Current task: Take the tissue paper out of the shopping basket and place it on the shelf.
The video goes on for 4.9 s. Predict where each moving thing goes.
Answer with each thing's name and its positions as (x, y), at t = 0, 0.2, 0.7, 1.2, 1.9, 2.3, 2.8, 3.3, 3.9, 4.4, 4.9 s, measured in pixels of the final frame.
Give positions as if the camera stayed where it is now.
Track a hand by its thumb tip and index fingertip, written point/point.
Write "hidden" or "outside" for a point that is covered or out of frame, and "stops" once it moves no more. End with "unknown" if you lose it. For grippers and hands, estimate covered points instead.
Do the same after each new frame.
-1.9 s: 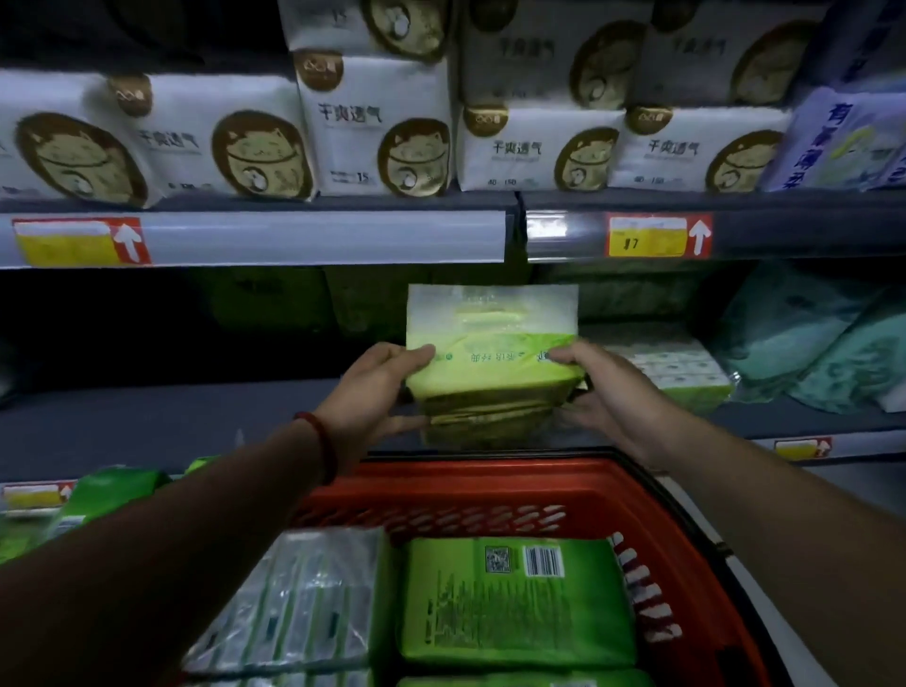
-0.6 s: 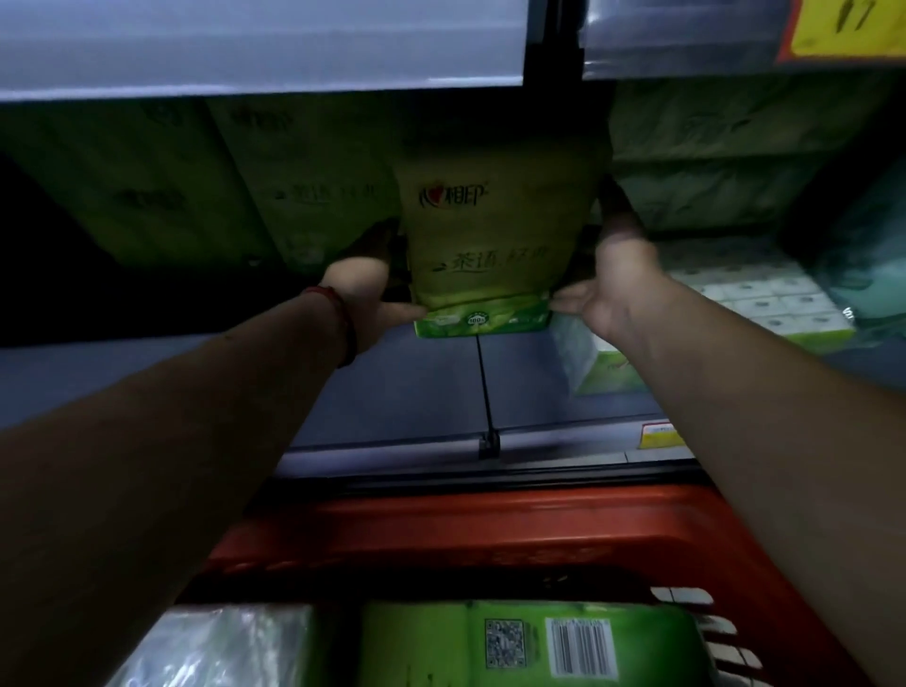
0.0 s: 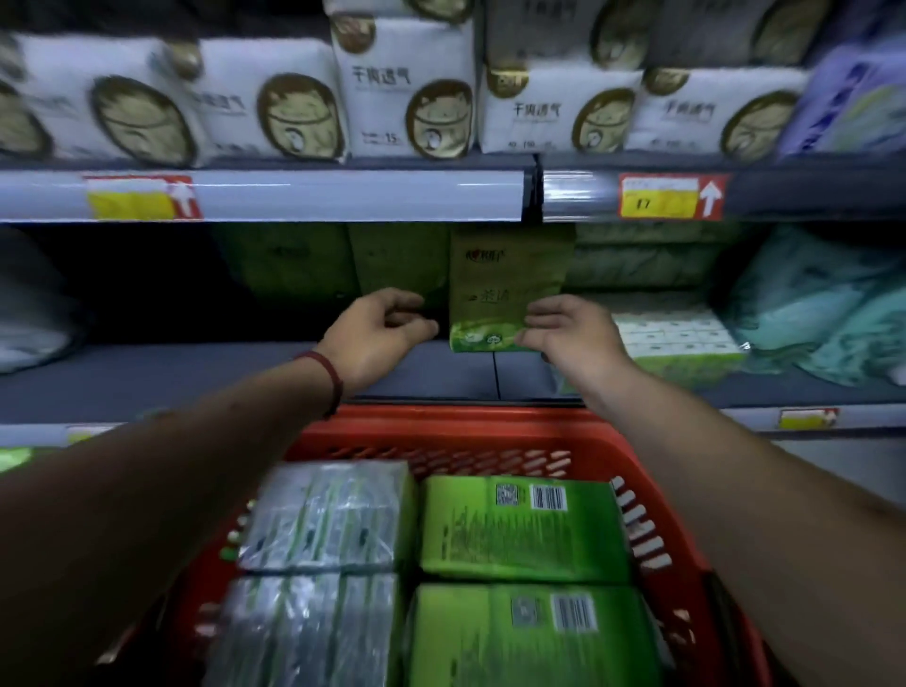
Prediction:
green and white pocket tissue multipack: (330, 516) (330, 516) (330, 516) (353, 503) (362, 511) (366, 485) (365, 486) (359, 489) (359, 463) (350, 406) (449, 444)
left hand: (431, 326)/(422, 305) (406, 379)/(399, 339) (409, 538)/(417, 461) (319, 574)/(343, 441) (329, 576)/(358, 449) (327, 554)/(360, 415) (325, 539)/(359, 428) (320, 551)/(356, 430) (300, 527)/(355, 397) (238, 530)/(264, 269) (380, 604)/(404, 455)
right hand: (510, 343)/(523, 316) (480, 375)/(495, 328) (489, 563)/(488, 488) (398, 558)/(398, 474) (382, 585)/(405, 434) (382, 560)/(405, 421) (390, 566)/(405, 426) (401, 567)/(407, 433) (386, 535)/(405, 398) (476, 328)/(465, 385) (473, 354)/(442, 384)

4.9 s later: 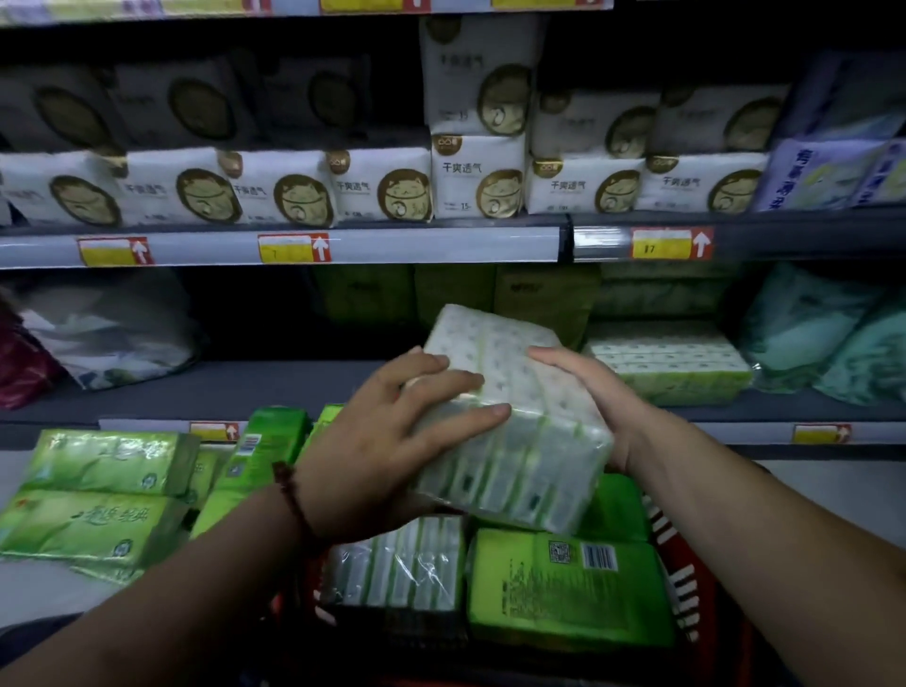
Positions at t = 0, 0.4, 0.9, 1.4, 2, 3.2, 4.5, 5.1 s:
green and white pocket tissue multipack: (507, 418) (500, 391) (495, 350) (467, 370) (496, 357) (685, 348) (686, 329) (685, 339)
left hand: (475, 495)/(492, 399) (448, 381)/(404, 327) (421, 320)/(449, 334) (381, 317)/(404, 352) (402, 323)/(422, 332) (637, 349)/(600, 354) (615, 367)/(603, 353) (576, 363)/(562, 337)
right hand: (525, 352)/(501, 376) (549, 348)/(529, 366) (548, 326)/(550, 345) (568, 328)/(556, 356) (595, 337)/(586, 349) (760, 348)/(747, 357) (723, 349)/(740, 345) (701, 342)/(713, 313)

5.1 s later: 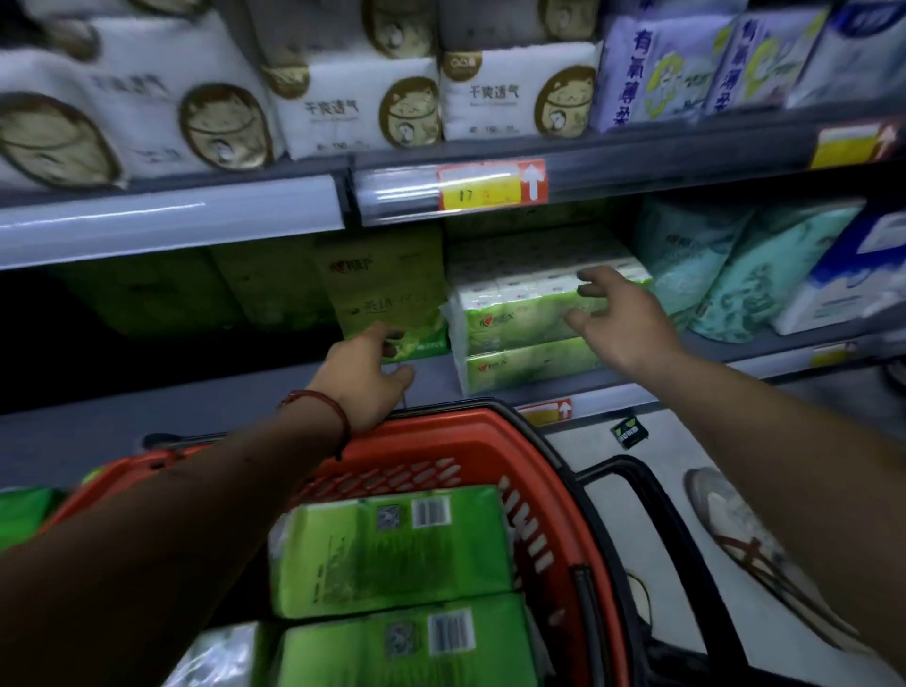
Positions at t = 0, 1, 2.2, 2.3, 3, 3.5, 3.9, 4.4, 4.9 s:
green and white pocket tissue multipack: (219, 660) (246, 656) (238, 474) (238, 466) (280, 459) (218, 417) (291, 392) (312, 399) (263, 359)
left hand: (415, 362)/(401, 327) outside/(148, 624) outside/(107, 460) (8, 539)/(117, 449) (106, 447)/(189, 454) (6, 420)/(116, 406) outside/(52, 445) (72, 484)/(74, 365) (214, 492)/(98, 326)
right hand: (566, 311)/(577, 271) outside/(193, 625) (165, 360)/(300, 314) (128, 382)/(296, 327) (104, 628)/(174, 461) (162, 437)/(274, 430) (323, 357)/(338, 397) (294, 333)/(366, 356) (286, 256)/(335, 297)

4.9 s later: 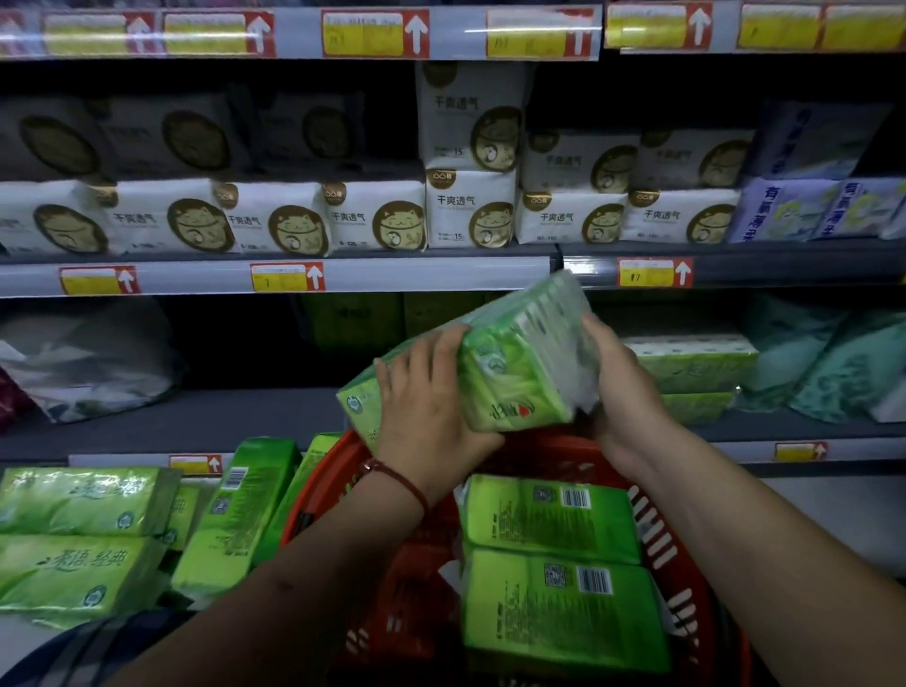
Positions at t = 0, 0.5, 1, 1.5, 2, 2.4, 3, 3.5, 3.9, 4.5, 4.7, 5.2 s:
green and white pocket tissue multipack: (474, 368) (444, 345) (470, 397) (529, 404) (639, 358) (715, 346) (710, 333) stops
left hand: (505, 431)/(463, 330) (426, 343)/(403, 347) (382, 362)/(386, 375) (433, 385)/(437, 399) (543, 341)/(547, 357) (643, 326)/(615, 333) (650, 313)/(612, 321) (623, 312)/(603, 315) (630, 325)/(595, 320) (557, 459)/(542, 397) (520, 510)/(511, 454) (492, 517)/(476, 535)
right hand: (577, 306)/(562, 332) (536, 375)/(512, 389) (571, 375)/(544, 392) (612, 372)/(602, 386) (711, 334)/(695, 347) (790, 334)/(777, 341) (785, 297)/(772, 324) (760, 306)/(758, 315) (725, 334)/(761, 323) (606, 481)/(609, 405) (584, 529)/(586, 446) (606, 531)/(625, 519)

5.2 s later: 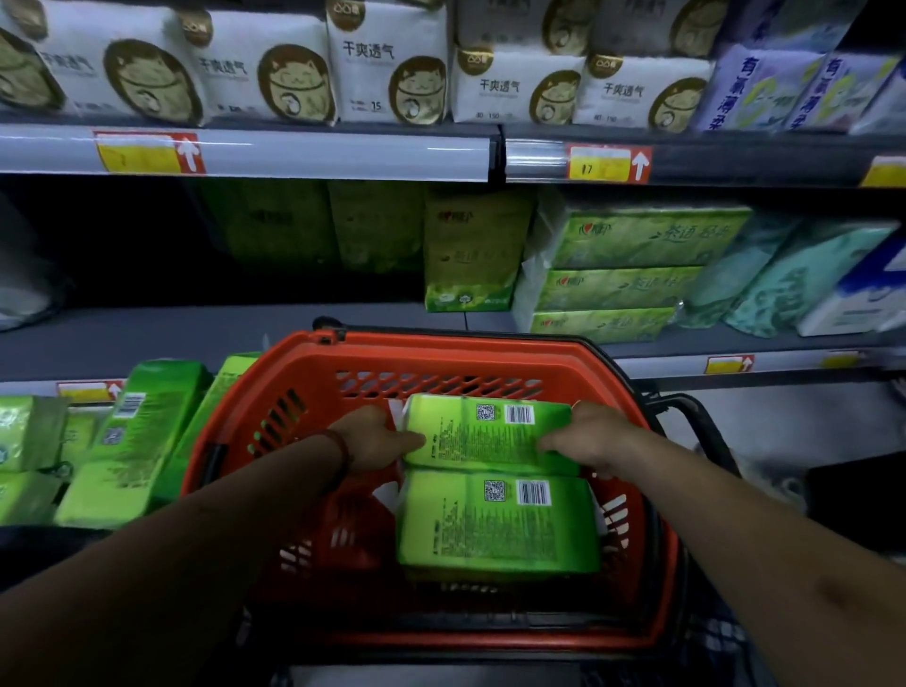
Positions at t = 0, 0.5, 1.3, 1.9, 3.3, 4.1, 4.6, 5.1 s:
bright green tissue six-pack: (488, 433) (489, 433) (440, 309) (456, 317) (336, 286) (322, 320) (367, 307) (413, 268)
left hand: (420, 437)/(402, 455) (437, 462)/(437, 446) (378, 246)/(361, 224) (417, 287)/(366, 232) (336, 213)/(273, 281) (265, 244)/(225, 287) (212, 252)/(264, 276) (265, 260)/(314, 275)
right hand: (537, 446)/(558, 433) (508, 430)/(534, 419) (525, 277)/(547, 229) (566, 204)/(579, 181) (368, 403)/(389, 283) (436, 319)/(454, 368) (441, 314)/(445, 311) (525, 274)/(503, 258)

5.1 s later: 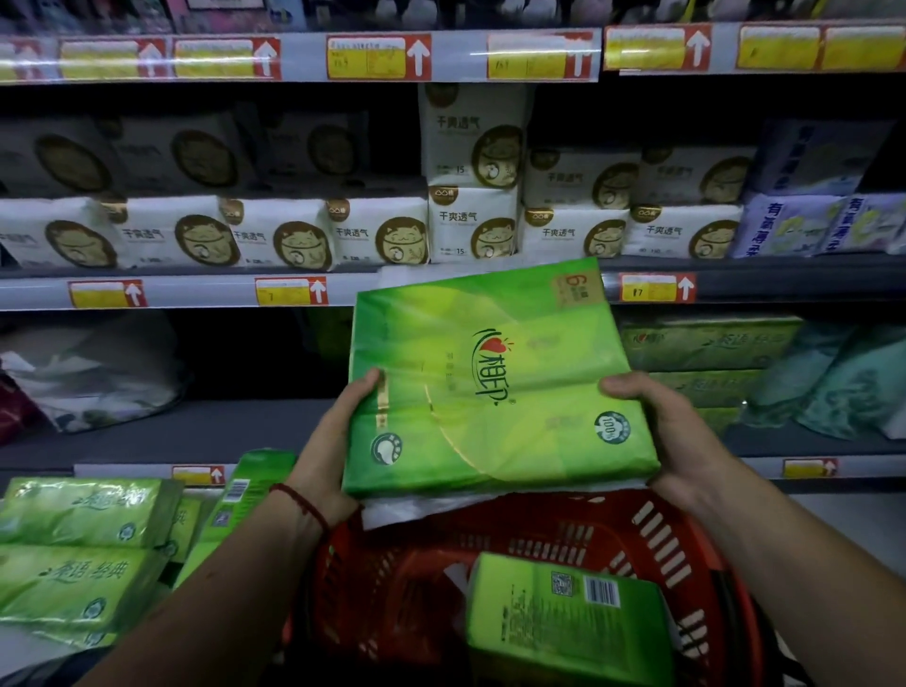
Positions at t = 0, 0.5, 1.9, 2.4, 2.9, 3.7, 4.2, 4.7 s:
bright green tissue six-pack: (495, 382) (467, 352) (492, 385) (451, 351) (400, 332) (425, 310) (414, 333) (405, 343)
left hand: (384, 378)/(414, 387) (379, 381)/(401, 371) (427, 398)/(418, 345) (344, 301)/(379, 335) (311, 333)/(332, 340) (326, 332)/(344, 338) (327, 318)/(342, 345) (330, 333)/(339, 341)
right hand: (595, 392)/(572, 374) (577, 356)/(562, 347) (556, 393)/(573, 337) (516, 380)/(546, 325) (466, 328)/(473, 310) (507, 332)/(506, 314) (477, 311)/(489, 314) (457, 320)/(456, 326)

